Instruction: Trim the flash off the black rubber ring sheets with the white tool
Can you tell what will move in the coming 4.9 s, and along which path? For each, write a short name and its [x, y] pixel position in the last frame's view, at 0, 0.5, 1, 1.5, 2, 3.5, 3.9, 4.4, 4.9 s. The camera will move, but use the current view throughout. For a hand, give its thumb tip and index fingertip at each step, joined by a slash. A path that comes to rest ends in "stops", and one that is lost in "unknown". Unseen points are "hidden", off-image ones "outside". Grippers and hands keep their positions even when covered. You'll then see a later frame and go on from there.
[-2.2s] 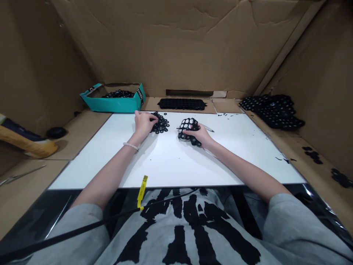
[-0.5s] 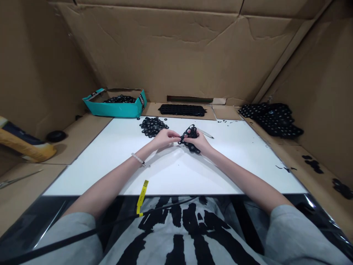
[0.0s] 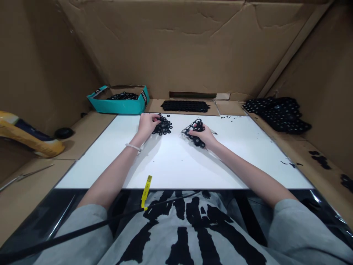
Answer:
left hand: [161, 120]/[161, 120] [185, 137]/[184, 133] [162, 119]/[162, 121] [185, 136]/[184, 133] [158, 116]/[159, 118] [186, 137]/[184, 133] [186, 136]/[184, 135] [162, 118]/[162, 120] [185, 134]/[185, 134]

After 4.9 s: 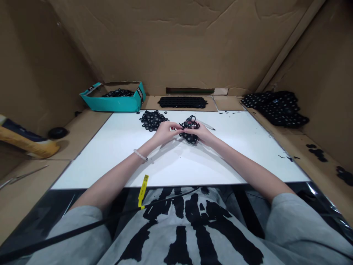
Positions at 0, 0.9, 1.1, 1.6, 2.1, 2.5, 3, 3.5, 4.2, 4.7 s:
left hand: [183, 131]/[182, 132] [183, 133]/[182, 131] [178, 126]/[178, 127] [174, 126]/[173, 123] [167, 119]/[167, 119] [159, 128]/[158, 127] [160, 130]/[158, 129] [158, 138]/[160, 136] [181, 140]/[183, 140] [170, 127]/[171, 129]
right hand: [184, 132]/[187, 125] [183, 131]/[187, 124] [183, 132]/[186, 123] [183, 130]/[188, 124] [184, 131]/[187, 124] [183, 132]/[187, 125] [183, 134]/[186, 126] [186, 128]/[189, 122] [189, 124]/[193, 119] [189, 124]/[193, 119]

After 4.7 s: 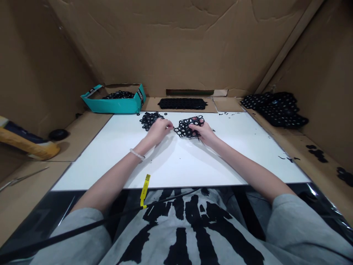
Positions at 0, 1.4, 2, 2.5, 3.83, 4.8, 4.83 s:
black rubber ring sheet: [189, 127] [186, 131] [186, 129] [181, 125] [184, 128] stops
right hand: [189, 125]/[193, 121] [185, 134]/[188, 127] [183, 134]/[186, 127] [184, 130]/[184, 129] [182, 132]/[185, 132] [190, 127]/[196, 128] [191, 127]/[196, 128]

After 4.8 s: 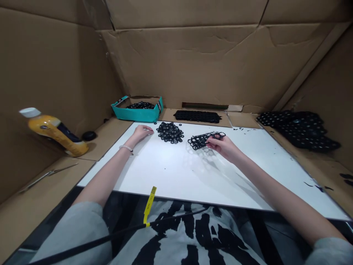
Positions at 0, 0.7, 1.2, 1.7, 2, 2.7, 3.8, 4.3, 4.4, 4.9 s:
black rubber ring sheet: [203, 140] [224, 135] [186, 85] [193, 114] stops
left hand: [155, 133]/[151, 132] [170, 136]/[169, 134] [165, 135]/[166, 133] [171, 156]/[174, 156] [172, 153]/[174, 153] [167, 135]/[168, 135] [163, 120]/[160, 119] [159, 123]/[159, 123] [161, 124]/[160, 123] [163, 124]/[160, 122]
right hand: [207, 140]/[212, 141] [245, 118]/[244, 117] [205, 70]/[201, 73] [209, 107]/[209, 108] [214, 108]/[214, 108] unknown

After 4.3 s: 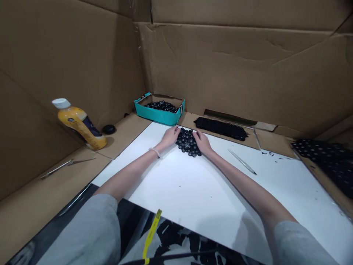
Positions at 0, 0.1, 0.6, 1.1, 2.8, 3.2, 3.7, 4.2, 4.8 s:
pile of small black rubber rings: [188, 142] [189, 143] [187, 142] [188, 143] [173, 106] [163, 105] stops
left hand: [180, 128]/[179, 127] [182, 129]/[180, 127] [184, 129]/[180, 126] [188, 131]/[190, 128] [175, 102]/[175, 98] [181, 111]/[184, 110] [186, 132]/[190, 131] [188, 140]/[188, 135] [169, 129]/[165, 121]
right hand: [194, 133]/[195, 129] [193, 134]/[196, 128] [190, 135]/[194, 129] [191, 132]/[189, 131] [173, 83]/[171, 85] [198, 133]/[196, 134] [186, 134]/[185, 127] [183, 167]/[186, 136] [179, 153]/[178, 149]

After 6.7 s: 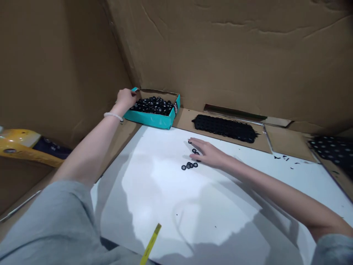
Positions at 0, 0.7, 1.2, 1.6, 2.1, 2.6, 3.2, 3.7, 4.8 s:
small cluster of black rubber rings: [192, 161] [191, 155] [197, 150] [143, 94] hidden hidden hidden hidden hidden
right hand: [190, 156]/[187, 142] [187, 156]/[185, 154] [189, 142]/[196, 150] [134, 66]/[142, 84] [196, 141]/[193, 141] [208, 158]/[211, 157] [199, 158]/[200, 158] [202, 158]/[206, 162] [205, 156]/[208, 161]

